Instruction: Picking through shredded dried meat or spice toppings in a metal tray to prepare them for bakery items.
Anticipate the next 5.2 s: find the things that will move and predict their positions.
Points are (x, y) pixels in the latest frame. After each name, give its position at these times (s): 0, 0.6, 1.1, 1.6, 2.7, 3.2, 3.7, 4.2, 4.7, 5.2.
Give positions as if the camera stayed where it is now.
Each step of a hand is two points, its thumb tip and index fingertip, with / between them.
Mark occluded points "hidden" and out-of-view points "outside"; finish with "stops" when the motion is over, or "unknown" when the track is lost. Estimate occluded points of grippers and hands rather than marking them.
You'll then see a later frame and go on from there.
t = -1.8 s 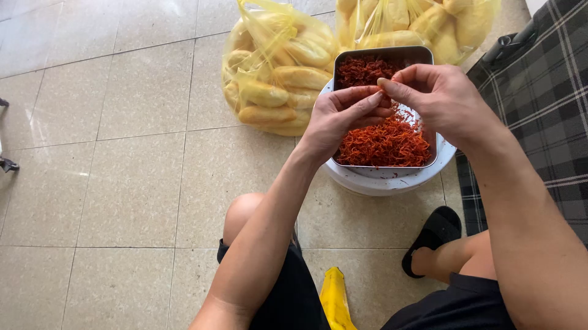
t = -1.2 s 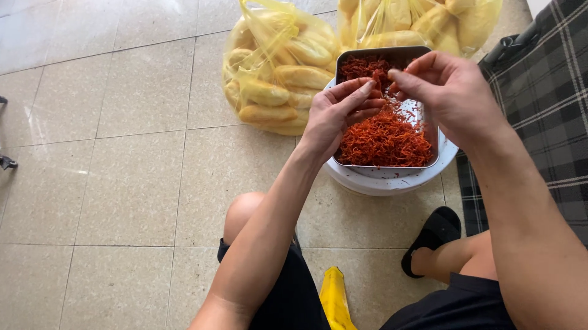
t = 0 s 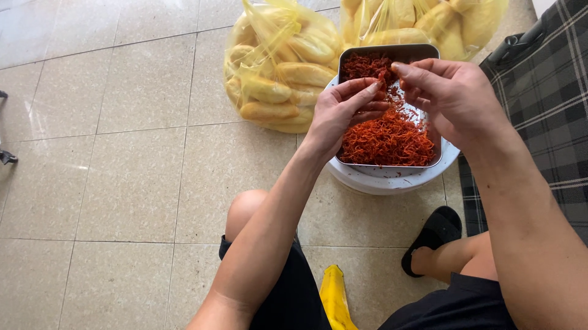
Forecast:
left hand: (371, 86)/(378, 82) (374, 88)/(384, 83) (376, 86)/(384, 83) (369, 84)/(376, 79) (370, 90)/(380, 87) (380, 92)/(390, 89) (375, 85)/(382, 82) (379, 95)/(389, 90) (378, 92)/(386, 84) (374, 89)/(379, 81)
right hand: (407, 69)/(405, 75) (392, 79)/(394, 86) (387, 82)/(384, 89) (398, 78)/(396, 71) (395, 75)/(397, 79) (390, 81)/(390, 85) (403, 72)/(394, 74) (394, 75)/(388, 80) (389, 83)/(392, 86) (401, 73)/(398, 82)

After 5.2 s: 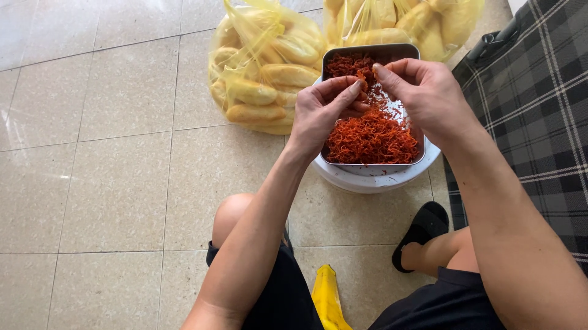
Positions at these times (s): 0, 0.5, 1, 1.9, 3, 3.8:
right hand: (380, 71)/(378, 80) (379, 76)/(372, 72) (373, 75)/(373, 78) (388, 62)/(386, 65) (391, 65)/(386, 70) (380, 76)/(379, 72)

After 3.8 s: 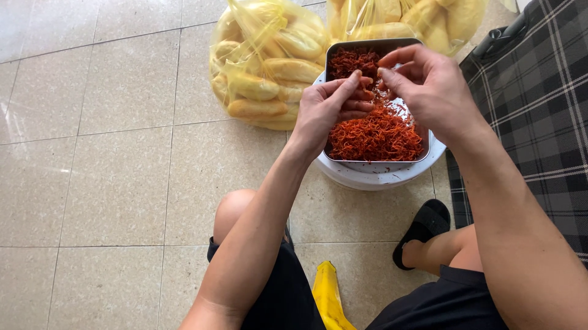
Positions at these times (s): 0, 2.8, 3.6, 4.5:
small clump of red shredded dried meat: (362, 79) hidden (361, 106) (363, 118)
left hand: (353, 76)/(367, 84) (525, 192)/(533, 169) (349, 111)/(352, 84) (353, 120)/(354, 111)
right hand: (386, 71)/(384, 67) (531, 180)/(514, 179) (371, 99)/(361, 101) (382, 122)/(372, 114)

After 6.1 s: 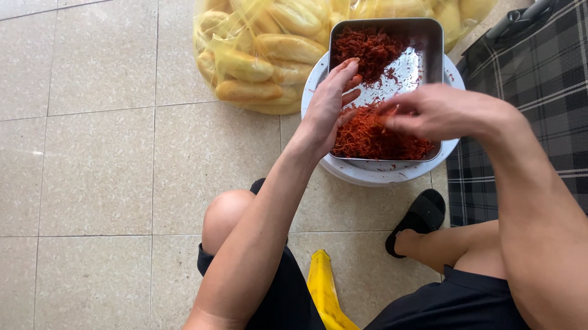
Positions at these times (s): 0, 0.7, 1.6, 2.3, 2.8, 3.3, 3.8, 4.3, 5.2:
handful of dark red shredded dried meat: (375, 51) (375, 51) (380, 54) (406, 50) (372, 65) (378, 85) (436, 110) (484, 130) (355, 100)
left hand: (351, 66)/(356, 59) (343, 53)/(354, 55) (364, 82)/(361, 83) (363, 71)/(365, 68) (350, 46)/(378, 41) (370, 51)/(388, 55) (509, 138)/(528, 125) (494, 119)/(503, 113) (359, 85)/(369, 69)
right hand: (388, 126)/(380, 111) (399, 106)/(387, 100) (391, 76)/(385, 60) (404, 61)/(409, 36) (369, 87)/(369, 48) (399, 83)/(392, 58) (456, 95)/(453, 84) unknown

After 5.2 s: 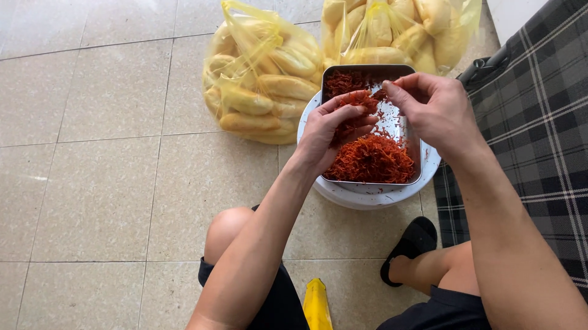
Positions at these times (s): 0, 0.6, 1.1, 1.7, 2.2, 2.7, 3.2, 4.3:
left hand: (358, 107)/(365, 95) (358, 106)/(365, 95) (357, 106)/(367, 93) (365, 108)/(373, 107) (359, 104)/(367, 102) (355, 103)/(364, 102) (355, 104)/(366, 103) (357, 101)/(360, 104)
right hand: (386, 90)/(389, 92) (380, 97)/(382, 104) (377, 97)/(380, 102) (390, 82)/(386, 99) (400, 78)/(394, 87) (395, 84)/(394, 89) (388, 90)/(389, 94) (388, 128)/(396, 126)

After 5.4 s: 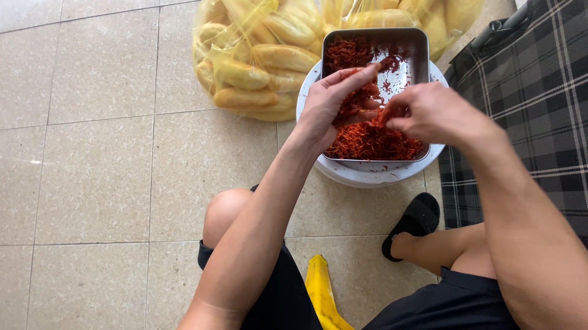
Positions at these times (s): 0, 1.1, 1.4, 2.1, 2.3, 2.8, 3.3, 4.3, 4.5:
left hand: (365, 72)/(372, 72) (371, 82)/(378, 82) (374, 84)/(381, 82) (377, 85)/(382, 87) (371, 81)/(376, 81) (365, 77)/(370, 76) (370, 78)/(376, 76) (373, 79)/(378, 78) (371, 77)/(376, 74)
right hand: (390, 124)/(386, 114) (403, 89)/(398, 81) (397, 91)/(392, 83) (387, 75)/(391, 79) (389, 69)/(388, 75) (407, 62)/(401, 62) (404, 59)/(401, 65) (394, 64)/(394, 68) (406, 56)/(403, 61)

